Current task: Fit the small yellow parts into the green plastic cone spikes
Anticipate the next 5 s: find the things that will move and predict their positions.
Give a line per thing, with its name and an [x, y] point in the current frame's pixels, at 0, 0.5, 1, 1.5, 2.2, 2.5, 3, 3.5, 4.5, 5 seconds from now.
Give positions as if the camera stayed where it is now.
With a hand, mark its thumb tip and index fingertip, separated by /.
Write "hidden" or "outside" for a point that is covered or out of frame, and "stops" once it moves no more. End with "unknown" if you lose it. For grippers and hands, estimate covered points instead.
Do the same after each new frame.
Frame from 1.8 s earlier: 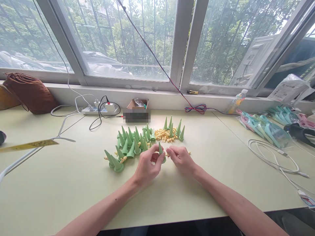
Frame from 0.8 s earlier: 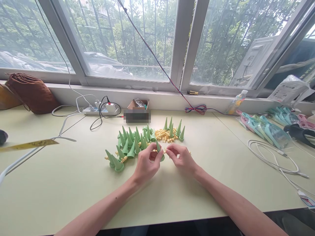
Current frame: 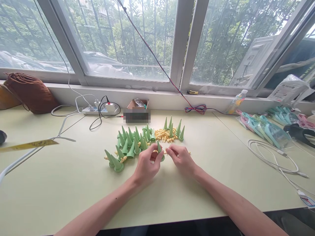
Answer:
right hand: [167, 149]/[170, 157] [166, 150]/[166, 156] [166, 150]/[167, 157] [165, 151]/[166, 151] [164, 154]/[164, 151] [165, 153]/[168, 156] [166, 149]/[170, 158] [166, 150]/[173, 161] [166, 150]/[170, 159] [167, 151]/[169, 160]

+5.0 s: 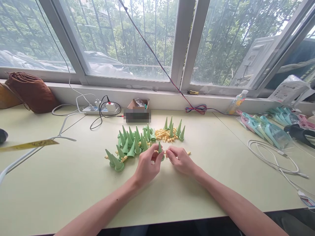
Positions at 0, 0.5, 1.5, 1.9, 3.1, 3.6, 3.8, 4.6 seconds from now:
right hand: [167, 151]/[169, 159] [165, 152]/[166, 155] [167, 151]/[171, 159] [168, 150]/[172, 161] [166, 150]/[164, 155] [166, 152]/[167, 159] [167, 151]/[168, 160] [165, 154]/[165, 153]

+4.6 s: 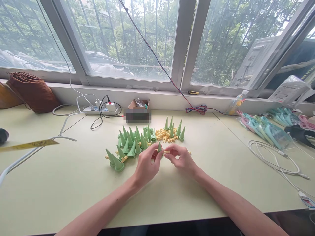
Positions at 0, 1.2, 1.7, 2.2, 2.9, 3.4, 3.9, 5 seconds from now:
right hand: [165, 154]/[165, 153] [165, 154]/[167, 157] [167, 152]/[172, 159] [167, 151]/[171, 158] [167, 151]/[165, 156] [167, 150]/[173, 159] [167, 150]/[170, 158] [166, 153]/[168, 157]

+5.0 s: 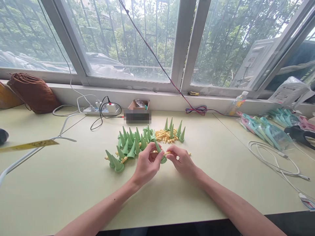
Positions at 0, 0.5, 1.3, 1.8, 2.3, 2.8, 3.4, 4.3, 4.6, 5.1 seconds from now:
green plastic cone spike: [159, 150] [160, 151] [162, 153] [161, 152] [162, 152] [165, 155] [160, 150] stops
left hand: [164, 151]/[162, 152] [165, 152]/[162, 152] [166, 158]/[166, 155] [166, 156]/[165, 155] [166, 156]/[165, 156] [166, 159]/[168, 159] [165, 153]/[163, 152] [164, 151]/[161, 151] [165, 154]/[163, 153] [165, 154]/[163, 154]
right hand: [166, 154]/[168, 157] [167, 154]/[169, 158] [169, 150]/[174, 160] [168, 151]/[174, 160] [167, 151]/[172, 159] [168, 152]/[175, 161] [166, 153]/[165, 149] [167, 151]/[166, 155] [167, 152]/[170, 158] [168, 150]/[170, 158]

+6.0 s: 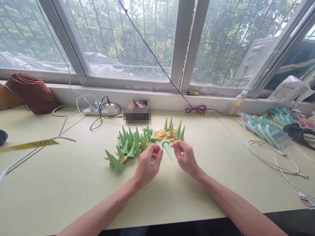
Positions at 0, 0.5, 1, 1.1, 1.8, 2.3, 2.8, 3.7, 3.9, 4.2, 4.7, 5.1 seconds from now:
green plastic cone spike: [167, 148] [166, 153] [164, 148] [166, 146] [166, 153] [166, 151] [166, 147] [167, 153] [168, 155] [167, 156] [165, 154] [167, 150]
small yellow plastic valve: [171, 146] [170, 148] [169, 150] [171, 147] [170, 150] [171, 151] [171, 145] [170, 150] [170, 151] [170, 152] [169, 152] [172, 147]
left hand: [162, 151]/[161, 154] [167, 154]/[163, 164] [165, 153]/[166, 158] [165, 153]/[165, 155] [163, 148]/[166, 162] [168, 158]/[166, 160] [165, 153]/[166, 148] [167, 153]/[170, 165] [169, 156]/[169, 164] [169, 159]/[165, 163] [164, 156]/[164, 160] [160, 146]/[164, 158]

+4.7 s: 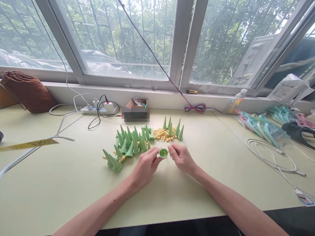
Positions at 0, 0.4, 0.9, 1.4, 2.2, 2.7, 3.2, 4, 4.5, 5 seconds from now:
left hand: [163, 155]/[163, 159] [158, 145]/[163, 158] [166, 153]/[163, 162] [164, 155]/[167, 150] [164, 152]/[159, 162] [166, 155]/[165, 156] [167, 157]/[164, 160] [169, 154]/[167, 160] stops

